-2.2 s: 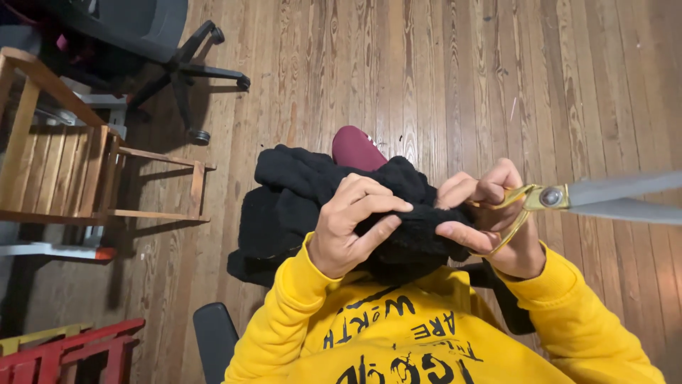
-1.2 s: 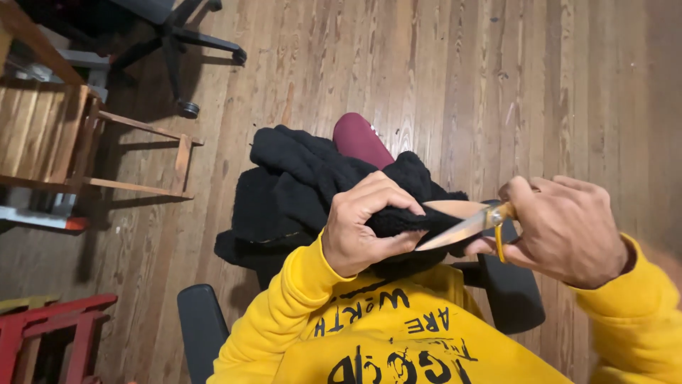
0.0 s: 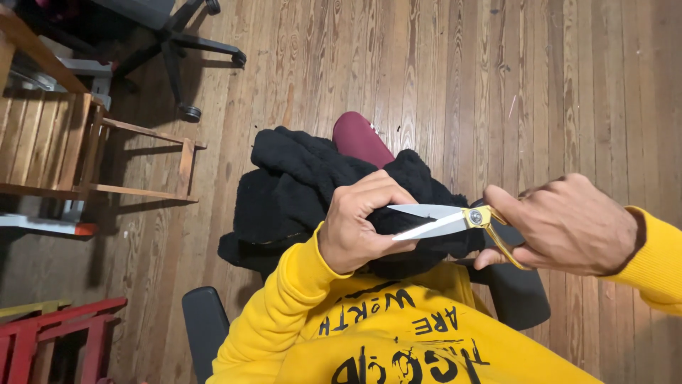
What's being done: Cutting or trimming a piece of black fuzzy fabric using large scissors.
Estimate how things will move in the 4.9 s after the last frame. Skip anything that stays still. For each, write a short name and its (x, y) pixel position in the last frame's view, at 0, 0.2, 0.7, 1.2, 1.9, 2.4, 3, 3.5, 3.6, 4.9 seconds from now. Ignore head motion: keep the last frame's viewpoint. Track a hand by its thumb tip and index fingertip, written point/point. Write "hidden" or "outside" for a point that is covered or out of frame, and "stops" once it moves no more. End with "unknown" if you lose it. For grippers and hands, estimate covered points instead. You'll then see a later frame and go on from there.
large gold-handled scissors: (475, 218) (473, 220) (468, 223) (463, 223) (461, 221) (457, 220) (455, 222) (453, 222) (451, 224) (578, 104)
black fuzzy fabric: (320, 197) (322, 198) (328, 198) (328, 198) (330, 197) (332, 198) (335, 196) stops
left hand: (415, 239)/(412, 214) (417, 236)/(412, 212) (423, 236)/(414, 211) (424, 236)/(415, 211) (423, 236)/(414, 215) (426, 235)/(414, 214) (426, 237)/(415, 216) (426, 238)/(414, 217) (429, 239)/(417, 218) (441, 221)/(431, 194)
right hand: (489, 264)/(515, 210) (481, 267)/(503, 213) (474, 272)/(489, 216) (470, 271)/(484, 211) (467, 262)/(492, 211) (464, 266)/(488, 209) (460, 267)/(481, 213) (458, 260)/(477, 214) (455, 266)/(478, 213) (520, 110)/(540, 112)

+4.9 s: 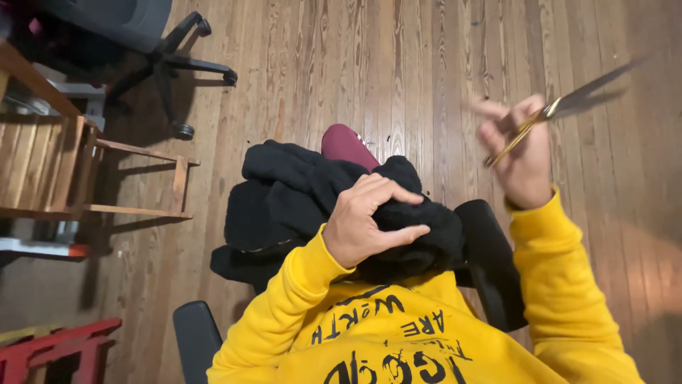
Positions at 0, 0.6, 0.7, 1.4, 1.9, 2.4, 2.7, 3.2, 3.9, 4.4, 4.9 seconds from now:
large gold-handled scissors: (550, 111) (537, 178) (539, 182) (530, 230) (473, 225) (470, 230) (468, 231) (465, 234) (460, 238) stops
black fuzzy fabric: (322, 208) (354, 240) (365, 234) (344, 215) (338, 220) (347, 227) (348, 225) (352, 224) (357, 222) (363, 223) (367, 222)
left hand: (422, 228)/(411, 202) (388, 211)/(403, 176) (383, 200)/(409, 171) (397, 236)/(349, 201) (395, 248)/(333, 202) (401, 257)/(344, 211) (400, 248)/(347, 206) (402, 247)/(352, 205) (410, 245)/(364, 203) (411, 245)/(372, 198) (413, 247)/(376, 198)
right hand: (496, 119)/(515, 120) (441, 229)/(473, 193) (446, 228)/(477, 195) (424, 229)/(466, 208) (464, 267)/(496, 224) (471, 271)/(505, 217) (479, 273)/(506, 228) (476, 280)/(497, 227) (468, 291)/(480, 238) (467, 289)/(473, 234) (463, 287)/(475, 239)

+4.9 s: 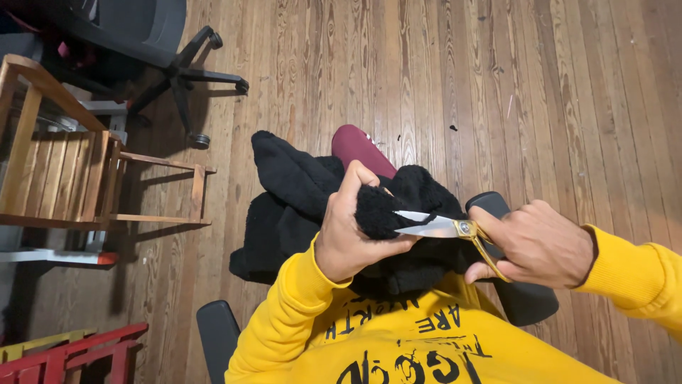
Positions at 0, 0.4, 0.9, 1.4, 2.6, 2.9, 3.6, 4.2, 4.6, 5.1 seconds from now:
large gold-handled scissors: (464, 228) (465, 228) (473, 229) (465, 235) (458, 232) (460, 234) (455, 237) (525, 168) (547, 210) (550, 231)
black fuzzy fabric: (368, 214) (367, 215) (366, 225) (366, 224) (369, 222) (371, 223) (377, 224) (341, 205) (386, 216) (333, 201)
left hand: (416, 238)/(376, 190) (423, 243)/(376, 198) (413, 242)/(366, 210) (413, 243)/(371, 207) (418, 237)/(374, 208) (420, 242)/(377, 209) (425, 248)/(384, 211) (444, 229)/(400, 195) (405, 226)/(370, 208) (428, 241)/(391, 232)
right hand: (470, 277)/(481, 229) (466, 275)/(478, 235) (468, 269)/(493, 219) (470, 284)/(487, 226) (463, 282)/(475, 236) (465, 285)/(476, 236) (460, 292)/(470, 237) (508, 182)/(496, 183) (441, 235)/(495, 200) (437, 237)/(495, 211)

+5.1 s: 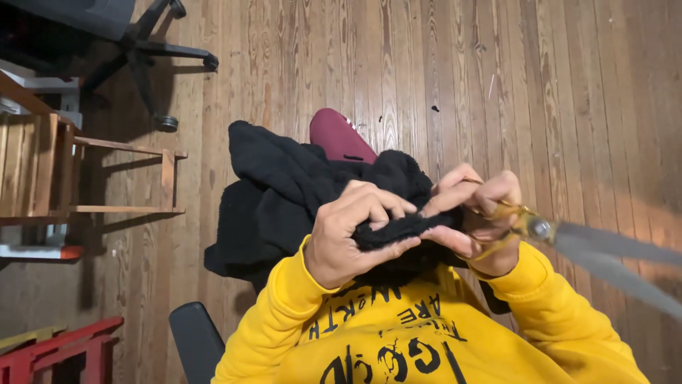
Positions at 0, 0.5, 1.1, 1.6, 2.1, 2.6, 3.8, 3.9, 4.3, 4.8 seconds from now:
large gold-handled scissors: (541, 229) (476, 220) (465, 219) (462, 223) (459, 222) (454, 227) (449, 222) stops
black fuzzy fabric: (314, 197) (292, 212) (296, 212) (307, 210) (314, 208) (318, 207) (321, 205) stops
left hand: (415, 241)/(377, 232) (403, 238)/(347, 201) (409, 243)/(354, 203) (416, 237)/(371, 195) (420, 237)/(377, 194) (423, 243)/(384, 195) (425, 235)/(391, 190) (426, 235)/(392, 188) (432, 236)/(397, 189) (433, 236)/(399, 188)
right hand: (425, 234)/(485, 208) (464, 257)/(511, 212) (469, 252)/(507, 207) (464, 272)/(479, 218) (464, 264)/(482, 210) (459, 270)/(480, 213) (451, 265)/(466, 221) stops

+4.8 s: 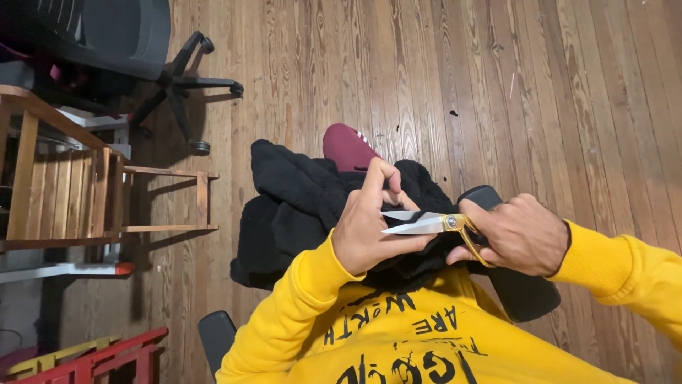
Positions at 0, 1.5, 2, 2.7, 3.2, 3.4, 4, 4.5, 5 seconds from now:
large gold-handled scissors: (451, 222) (545, 177) (604, 210) (493, 214) (474, 224) (471, 226) (460, 227) (453, 235) (451, 235)
black fuzzy fabric: (324, 210) (389, 210) (364, 223) (352, 234) (315, 216) (316, 215) (316, 217) (320, 214) (323, 215)
left hand: (432, 233)/(394, 189) (422, 244)/(418, 170) (363, 291)/(328, 237) (406, 244)/(361, 226) (415, 253)/(366, 226) (414, 247)/(367, 225) (415, 246)/(371, 220) (416, 249)/(375, 219) (422, 254)/(386, 219)
right hand: (454, 261)/(471, 217) (447, 223)/(484, 187) (465, 246)/(512, 210) (459, 241)/(492, 198) (468, 261)/(504, 206) (469, 262)/(503, 208) (465, 272)/(483, 220) (458, 289)/(473, 233) (455, 291)/(470, 229)

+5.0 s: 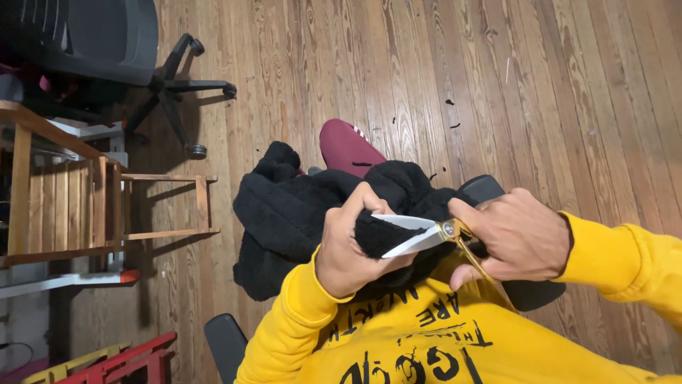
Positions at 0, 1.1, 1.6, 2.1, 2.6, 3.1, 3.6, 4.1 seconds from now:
large gold-handled scissors: (448, 229) (444, 232) (546, 180) (535, 185) (476, 220) (472, 220) (470, 217) (508, 187)
black fuzzy fabric: (314, 217) (318, 216) (365, 222) (358, 221) (349, 229) (354, 230) (357, 230) (327, 224)
left hand: (417, 251)/(379, 217) (419, 250)/(378, 216) (417, 239)/(368, 211) (408, 231)/(364, 203) (409, 237)/(357, 216) (416, 241)/(363, 217) (414, 247)/(364, 215) (434, 238)/(390, 205)
right hand: (453, 286)/(467, 222) (446, 279)/(459, 229) (469, 236)/(495, 170) (424, 229)/(473, 189) (456, 248)/(503, 200) (468, 249)/(502, 199) (469, 247)/(491, 206) (441, 256)/(481, 186)

